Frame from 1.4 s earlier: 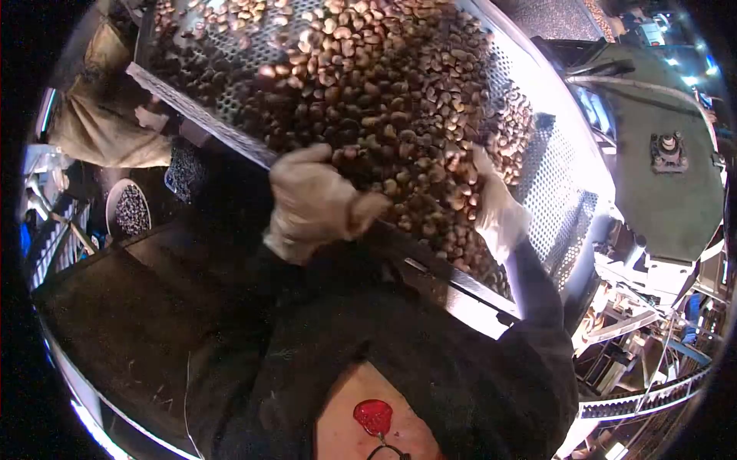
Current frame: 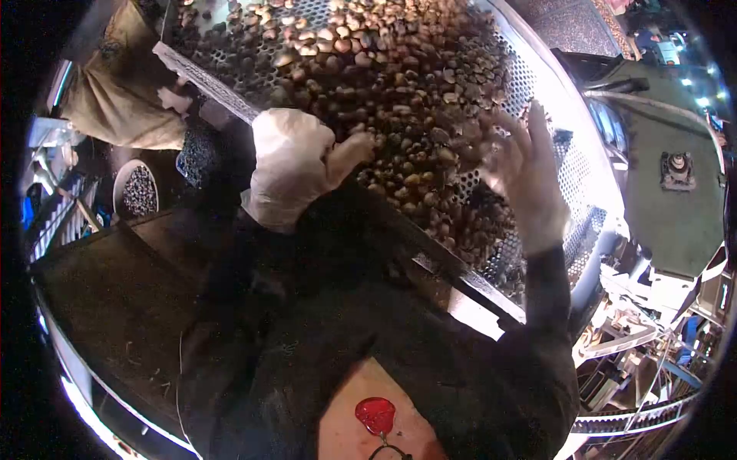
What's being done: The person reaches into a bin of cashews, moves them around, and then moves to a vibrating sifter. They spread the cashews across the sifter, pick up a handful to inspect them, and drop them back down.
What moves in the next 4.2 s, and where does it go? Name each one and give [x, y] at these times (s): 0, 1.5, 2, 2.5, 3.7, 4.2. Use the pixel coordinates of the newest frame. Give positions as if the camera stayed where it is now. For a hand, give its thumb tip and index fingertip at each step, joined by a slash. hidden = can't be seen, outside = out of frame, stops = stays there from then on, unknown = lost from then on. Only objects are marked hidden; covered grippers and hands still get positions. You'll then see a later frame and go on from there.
pile of raw cashew nuts: [403, 103] [419, 106] [419, 106] [412, 111] [415, 106] [399, 105]
left hand: [345, 130]/[323, 136] [360, 134]/[303, 147] [364, 137]/[313, 152] [348, 125]/[306, 138] [341, 129]/[305, 151] [324, 120]/[317, 135]
right hand: [535, 113]/[500, 121] [475, 216]/[485, 200] [456, 196]/[462, 212] [542, 100]/[542, 105] [563, 129]/[518, 132] [484, 206]/[488, 194]

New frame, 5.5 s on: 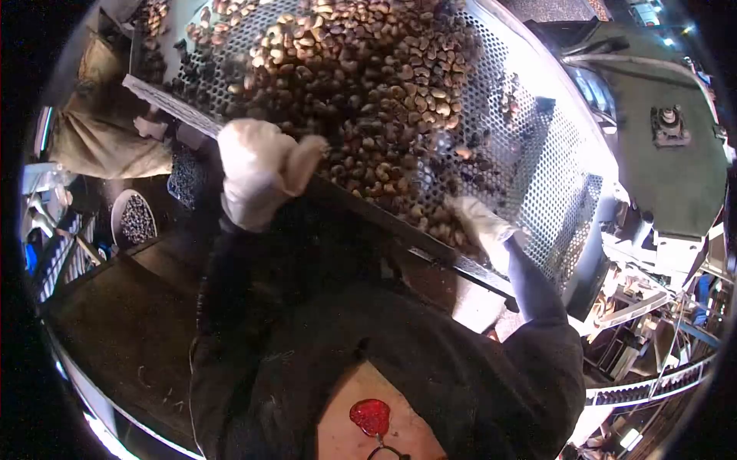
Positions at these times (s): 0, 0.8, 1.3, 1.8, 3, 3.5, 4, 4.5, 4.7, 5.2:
pile of raw cashew nuts: [368, 98] [381, 103] [368, 92] [369, 98] [372, 99] [363, 81] [375, 95] [368, 76] [366, 81] [360, 79]
right hand: [451, 208]/[451, 212] [495, 113]/[495, 117] [442, 227]/[440, 225] [499, 121]/[481, 126] [480, 156]/[486, 139] [438, 246]/[432, 228] [477, 137]/[473, 132] [422, 233]/[431, 238] [456, 178]/[440, 183] [492, 78]/[492, 78]

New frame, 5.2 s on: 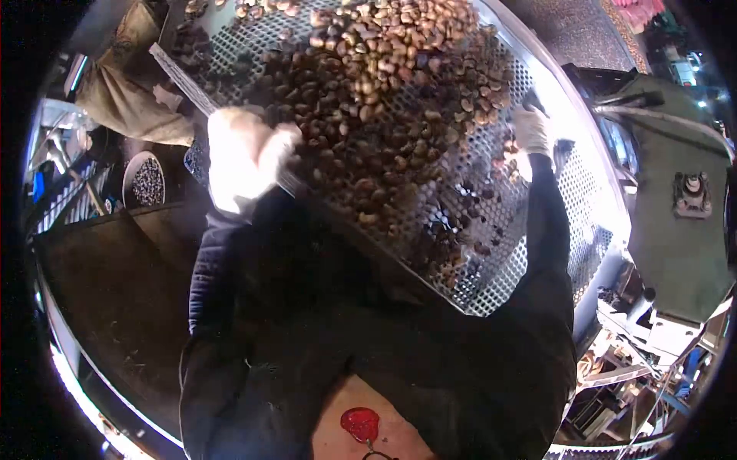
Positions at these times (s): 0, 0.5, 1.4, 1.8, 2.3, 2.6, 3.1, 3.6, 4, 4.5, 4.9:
pile of raw cashew nuts: [386, 94] [382, 95] [387, 93] [382, 88] [371, 97] [377, 97] [381, 96] [386, 93] [395, 93] [371, 94] [374, 85]
left hand: [293, 145]/[286, 141] [295, 140]/[277, 149] [297, 141]/[287, 147] [310, 139]/[276, 161] [286, 138]/[277, 137] [293, 142]/[288, 140] [299, 143]/[279, 151] [304, 138]/[265, 160] [288, 135]/[267, 132] [217, 209]/[215, 205] [253, 262]/[250, 277]
right hand: [519, 116]/[519, 116] [429, 257]/[423, 257] [431, 231]/[430, 232] [423, 270]/[429, 270] [501, 117]/[508, 124] [440, 227]/[449, 222] [424, 272]/[425, 272] [483, 162]/[488, 168] [419, 272]/[422, 272] [460, 162]/[443, 172] [424, 243]/[423, 240]

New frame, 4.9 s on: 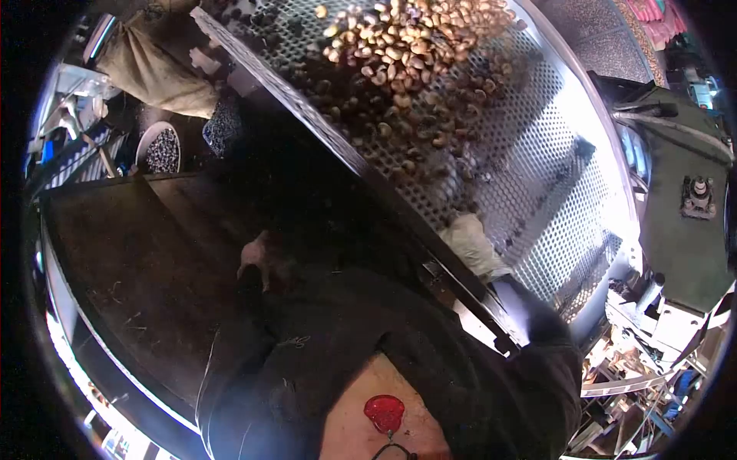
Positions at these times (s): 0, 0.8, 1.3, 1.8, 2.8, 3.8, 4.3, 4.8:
pile of raw cashew nuts: [409, 69] [392, 70] [405, 70] [420, 64] stops
left hand: [269, 233]/[263, 248] [280, 220]/[273, 223] [282, 211]/[277, 208] [291, 222]/[293, 245] [258, 93]/[273, 81] [331, 111]/[367, 96] [400, 156]/[393, 144] [476, 359]/[481, 346]
right hand: [448, 222]/[446, 220] [484, 164]/[482, 161] [432, 248]/[432, 248] [559, 171]/[535, 166] [583, 248]/[584, 224] [458, 311]/[461, 303] [485, 363]/[476, 346] [544, 412]/[594, 339]

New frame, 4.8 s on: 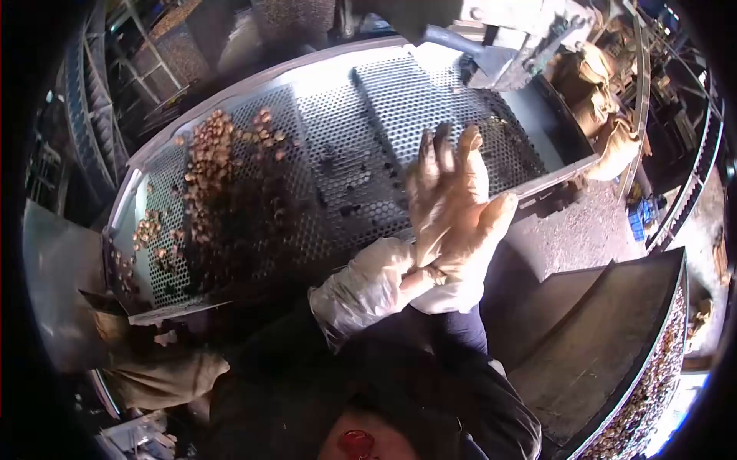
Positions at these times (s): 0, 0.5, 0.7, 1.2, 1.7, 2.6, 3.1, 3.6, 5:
pile of raw cashew nuts: [230, 201] [230, 201] [230, 201] [230, 201] [222, 226] [205, 221] [228, 212] [210, 220] [244, 223]
left hand: [441, 280]/[437, 267] [365, 269]/[364, 273] [202, 276]/[227, 264] [194, 370]/[206, 344] [184, 352]/[193, 326] [168, 241]/[188, 224] [180, 262]/[199, 244] [165, 253]/[170, 225] [130, 267]/[125, 261]
right hand: [527, 225]/[456, 128] [302, 193]/[312, 149] [288, 172]/[295, 125] [249, 244]/[226, 199] [201, 240]/[181, 206] [166, 216]/[176, 211] [182, 175]/[199, 160] [164, 235]/[171, 227] [192, 193]/[198, 174]

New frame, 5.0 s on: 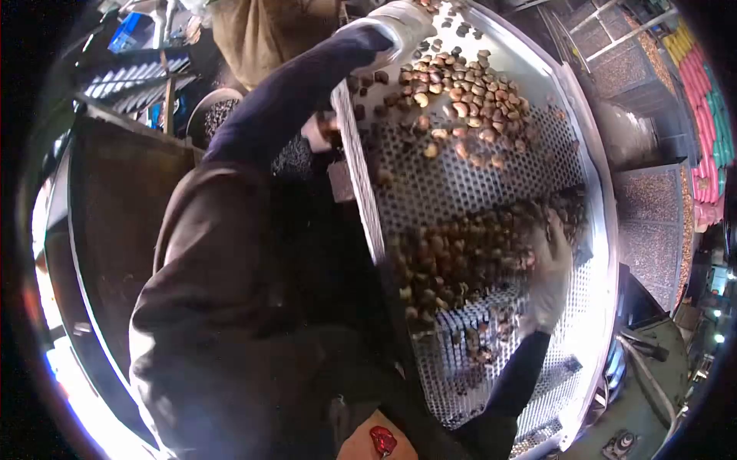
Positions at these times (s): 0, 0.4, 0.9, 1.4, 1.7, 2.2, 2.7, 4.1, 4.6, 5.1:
pile of raw cashew nuts: [478, 255] [478, 254] [477, 253] [481, 251] [489, 250] [504, 241] [497, 253] [513, 243] [489, 250] [513, 237]
left hand: [421, 39]/[430, 28] [415, 46]/[418, 37] [399, 47]/[402, 43] [273, 33]/[290, 19] [458, 209]/[445, 213] [480, 189]/[500, 193] [462, 220]/[462, 244] [468, 202]/[491, 213] [471, 219]/[491, 240] [463, 211]/[485, 217]
right hand: [539, 231]/[554, 218] [531, 238]/[547, 227] [546, 215]/[556, 212] [565, 200]/[580, 198] [554, 191]/[571, 195] [513, 218]/[494, 209] [547, 193]/[557, 196] [475, 224]/[473, 219] [547, 187]/[564, 189] [470, 230]/[478, 219]

